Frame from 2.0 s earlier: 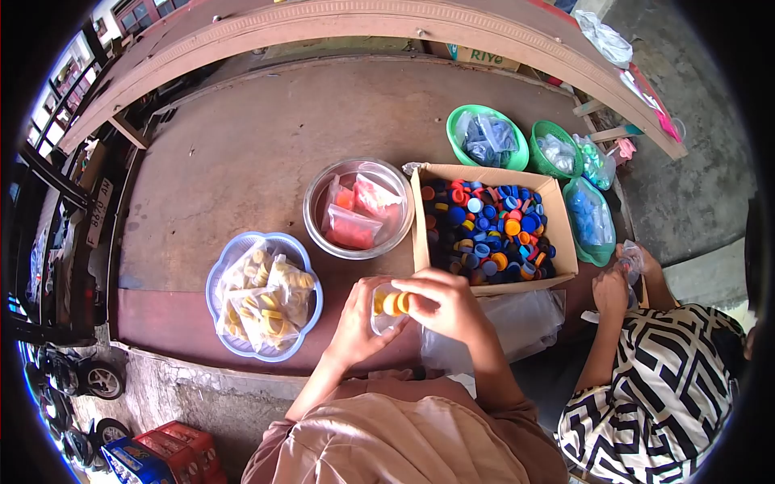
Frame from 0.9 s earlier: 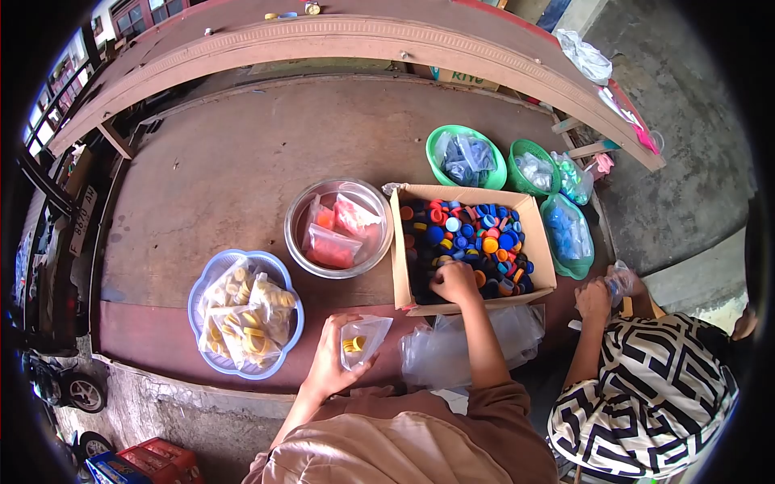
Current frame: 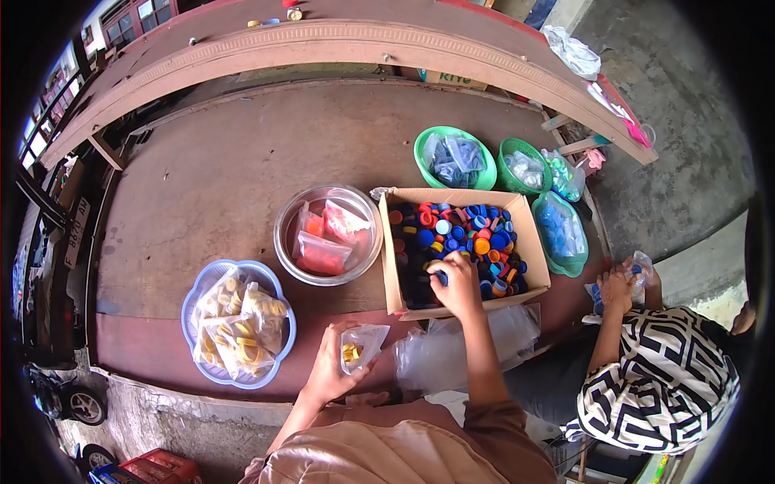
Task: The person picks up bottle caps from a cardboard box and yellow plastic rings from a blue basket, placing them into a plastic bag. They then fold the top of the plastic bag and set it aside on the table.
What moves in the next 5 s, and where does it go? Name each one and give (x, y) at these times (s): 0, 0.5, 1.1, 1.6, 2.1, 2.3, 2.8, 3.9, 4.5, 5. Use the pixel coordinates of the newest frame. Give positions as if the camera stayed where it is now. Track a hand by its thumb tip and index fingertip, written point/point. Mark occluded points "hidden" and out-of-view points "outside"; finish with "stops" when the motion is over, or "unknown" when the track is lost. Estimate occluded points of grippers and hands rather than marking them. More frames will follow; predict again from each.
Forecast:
yellow bottle cap: (435, 265) (445, 257) (442, 251) (441, 247) (349, 344) (342, 350) (342, 349) (344, 355) hidden hidden
blue bottle cap: (441, 277) (456, 264) hidden hidden hidden hidden hidden hidden hidden hidden
yellow bottle cap: hidden hidden hidden hidden hidden hidden hidden (436, 245) (350, 349) (349, 343)
right hand: (431, 278)/(431, 272) (440, 264)/(452, 251) (426, 270)/(429, 259) (441, 251)/(448, 244) (371, 332)/(368, 308) (428, 267)/(426, 254) (413, 265)/(420, 258) (442, 241)/(442, 237) (365, 340)/(370, 329) (412, 221)/(417, 213)

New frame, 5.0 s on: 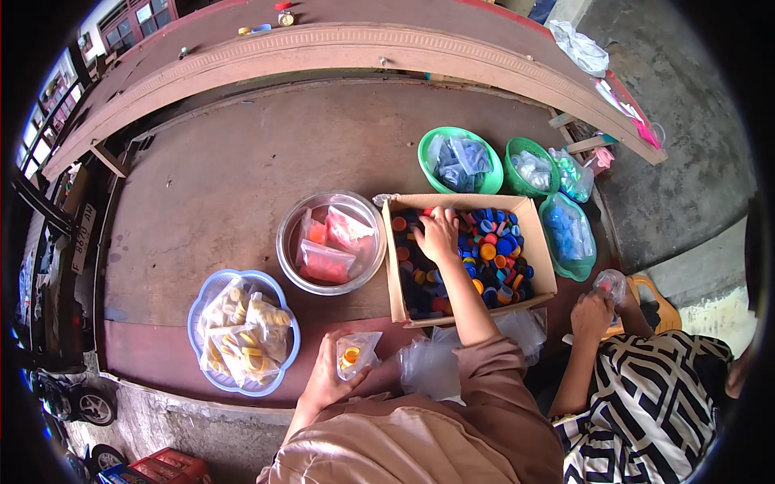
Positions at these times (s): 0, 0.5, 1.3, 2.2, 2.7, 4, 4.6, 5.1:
clear plastic bag with yellow caps: (356, 353) (357, 352) (357, 352) (355, 357) (359, 356) (358, 372) (351, 366) (354, 365)
left hand: (368, 370)/(346, 334) (368, 368)/(347, 331) (369, 368)/(347, 333) (367, 372)/(345, 337) (371, 372)/(350, 335) (370, 385)/(350, 350) (363, 380)/(340, 346) (367, 380)/(344, 346)
right hand: (416, 228)/(421, 220) (413, 251)/(419, 233) (407, 255)/(411, 242) (439, 246)/(449, 236) (441, 244)/(451, 239) (360, 382)/(359, 364) (477, 241)/(479, 237) (458, 258)/(463, 251)

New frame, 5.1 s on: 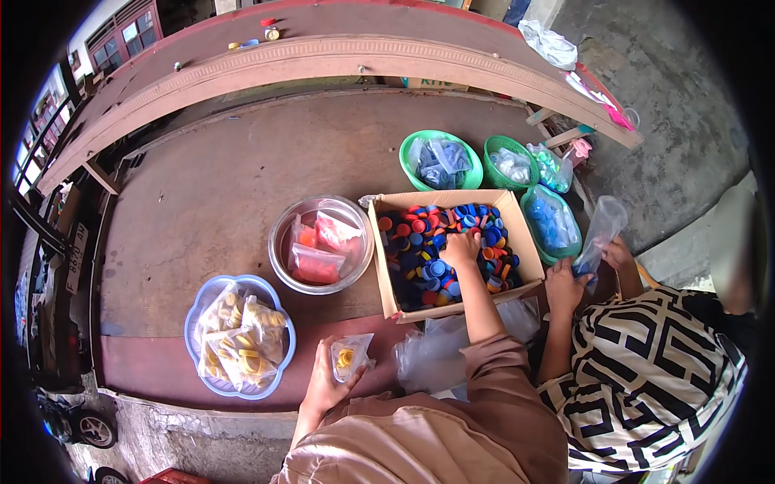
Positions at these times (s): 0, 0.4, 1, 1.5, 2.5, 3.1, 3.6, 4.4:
yellow bottle cap: hidden (451, 233) (424, 270) (382, 322) (338, 365) hidden hidden hidden
right hand: (444, 252)/(449, 245) (449, 232)/(452, 230) (440, 273)/(432, 256) (400, 314)/(384, 312) (401, 286)/(408, 282) (347, 367)/(347, 354) (451, 264)/(460, 248) (457, 262)/(461, 256)

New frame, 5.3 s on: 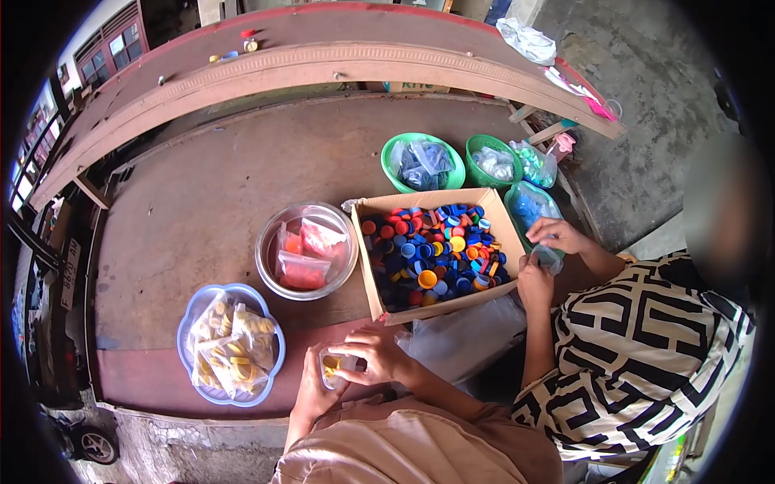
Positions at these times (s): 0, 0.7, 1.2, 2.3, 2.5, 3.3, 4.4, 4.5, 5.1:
clear plastic bag with yellow caps: (335, 367) (339, 361) (341, 365) (373, 352) (373, 345) (370, 347) (372, 355) stops
yellow bottle cap: (331, 364) (335, 362) (336, 365) (370, 351) (370, 344) (365, 345) hidden hidden hidden
yellow bottle cap: hidden hidden hidden hidden hidden hidden (458, 243) (456, 246) (370, 347)
left hand: (351, 379)/(327, 346) (353, 375)/(328, 344) (355, 381)/(331, 348) (386, 363)/(365, 335) stops
right hand: (339, 366)/(332, 352) (456, 242)/(453, 248) (478, 240)/(473, 240) (390, 293)/(381, 259) (384, 292)/(376, 256) (430, 272)/(429, 262) (459, 242)/(462, 236) (456, 250)/(457, 243) (379, 348)/(368, 338)

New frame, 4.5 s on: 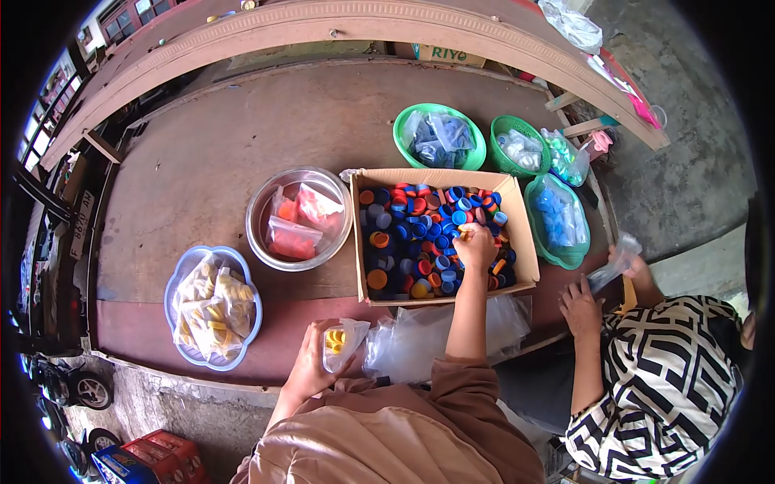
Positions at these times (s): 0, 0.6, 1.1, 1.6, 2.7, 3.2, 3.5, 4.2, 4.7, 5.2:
yellow bottle cap: (463, 234) (334, 337) (332, 336) (334, 336) (335, 346) stops
yellow bottle cap: hidden hidden hidden hidden hidden hidden hidden (431, 248) (440, 235) (448, 231)
right hand: (461, 238)/(464, 231) (345, 340)/(333, 328) (442, 264)/(431, 261) (435, 248)/(441, 247) (430, 247)/(428, 246) (427, 262)/(436, 246) (444, 246)/(437, 236) (436, 243)/(436, 244) (441, 233)/(443, 227) (453, 229)/(443, 227)

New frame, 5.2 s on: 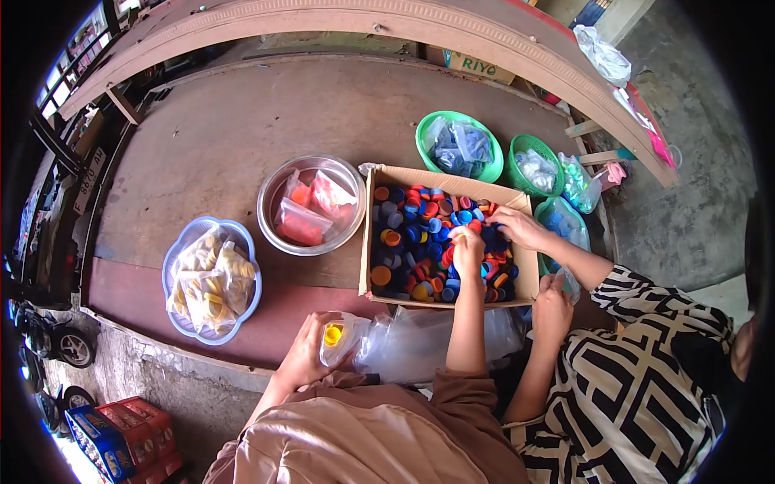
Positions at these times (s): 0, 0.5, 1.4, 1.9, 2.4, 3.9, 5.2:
clear plastic bag with yellow caps: (341, 338) (340, 338) (332, 339) (334, 328) (331, 305) (333, 330) (335, 333)
yellow bottle cap: (457, 238) (425, 262) (321, 334) hidden hidden hidden hidden
left hand: (348, 354)/(337, 317) (347, 353)/(336, 316) (348, 354)/(327, 306) (346, 362)/(302, 297) (298, 320)/(318, 299) (338, 351)/(324, 304) (338, 355)/(325, 308)
right hand: (461, 237)/(452, 234) (431, 270)/(440, 269) (335, 351)/(320, 315) (342, 323)/(334, 310) (362, 301)/(355, 283) (339, 326)/(338, 317) (399, 269)/(398, 252)

